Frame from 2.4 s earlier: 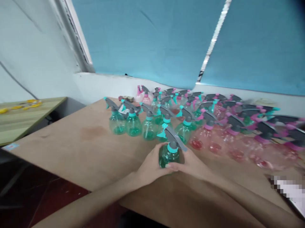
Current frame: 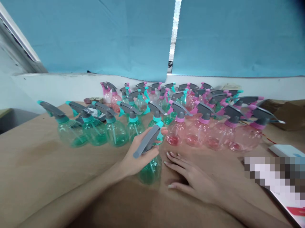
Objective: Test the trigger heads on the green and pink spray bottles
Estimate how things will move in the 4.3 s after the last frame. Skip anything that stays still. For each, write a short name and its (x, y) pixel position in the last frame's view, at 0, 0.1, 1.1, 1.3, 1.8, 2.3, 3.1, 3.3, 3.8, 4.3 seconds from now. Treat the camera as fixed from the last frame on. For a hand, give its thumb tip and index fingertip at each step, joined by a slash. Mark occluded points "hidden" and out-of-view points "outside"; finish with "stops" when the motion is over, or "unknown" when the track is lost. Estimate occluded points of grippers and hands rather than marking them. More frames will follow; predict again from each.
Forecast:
left hand: (159, 147)/(166, 129) (159, 145)/(165, 129) (158, 147)/(164, 132) (158, 147)/(165, 137) (157, 146)/(164, 136) (158, 146)/(163, 131) (159, 144)/(163, 132) (159, 144)/(163, 132) (159, 144)/(162, 131) (156, 146)/(162, 138)

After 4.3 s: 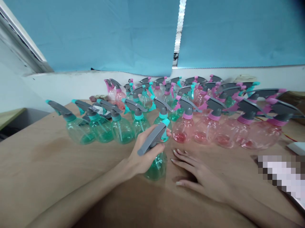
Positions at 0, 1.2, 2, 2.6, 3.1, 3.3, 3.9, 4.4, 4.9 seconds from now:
green spray bottle with grey and teal trigger head: (154, 158) (156, 154) (156, 153) (152, 154) (155, 150) stops
left hand: (163, 144)/(170, 136) (165, 138)/(166, 127) (165, 138)/(166, 127) (161, 142)/(165, 139) (163, 136)/(164, 128) (163, 137)/(165, 128) (162, 137)/(165, 128) (163, 137)/(166, 128) (161, 137)/(164, 135)

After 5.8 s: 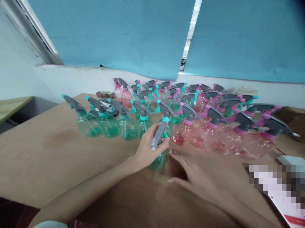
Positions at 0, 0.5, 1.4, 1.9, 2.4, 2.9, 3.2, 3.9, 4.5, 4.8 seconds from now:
green spray bottle with grey and teal trigger head: (159, 149) (142, 158) (48, 145) (59, 134) (68, 125) (66, 121) stops
green spray bottle with grey and teal trigger head: (87, 122) (87, 122) (87, 122) (87, 122) (83, 127) (78, 133) (82, 155) (161, 166) (166, 157) (159, 148)
left hand: (168, 139)/(167, 127) (151, 155)/(143, 129) (57, 144)/(39, 139) unknown
right hand: (171, 179)/(169, 154) (140, 180)/(148, 153) (75, 146)/(85, 131) unknown

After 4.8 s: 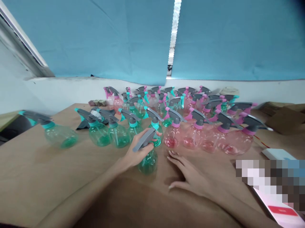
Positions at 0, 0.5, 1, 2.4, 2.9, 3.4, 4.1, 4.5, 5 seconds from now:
left hand: (153, 143)/(160, 135) (154, 144)/(161, 136) (154, 147)/(157, 145) (156, 145)/(162, 136) (156, 145)/(162, 138) (155, 145)/(159, 144) (156, 146)/(163, 135) stops

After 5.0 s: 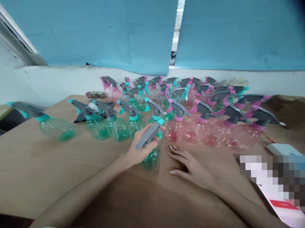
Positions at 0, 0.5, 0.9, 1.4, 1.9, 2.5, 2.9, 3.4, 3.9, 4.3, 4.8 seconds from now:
left hand: (157, 141)/(164, 129) (156, 141)/(164, 131) (156, 144)/(161, 141) (156, 143)/(163, 133) (156, 142)/(164, 130) (158, 142)/(164, 132) (158, 141)/(164, 134) (158, 142)/(163, 136) (158, 141)/(162, 139) (158, 140)/(165, 131) (158, 140)/(165, 131)

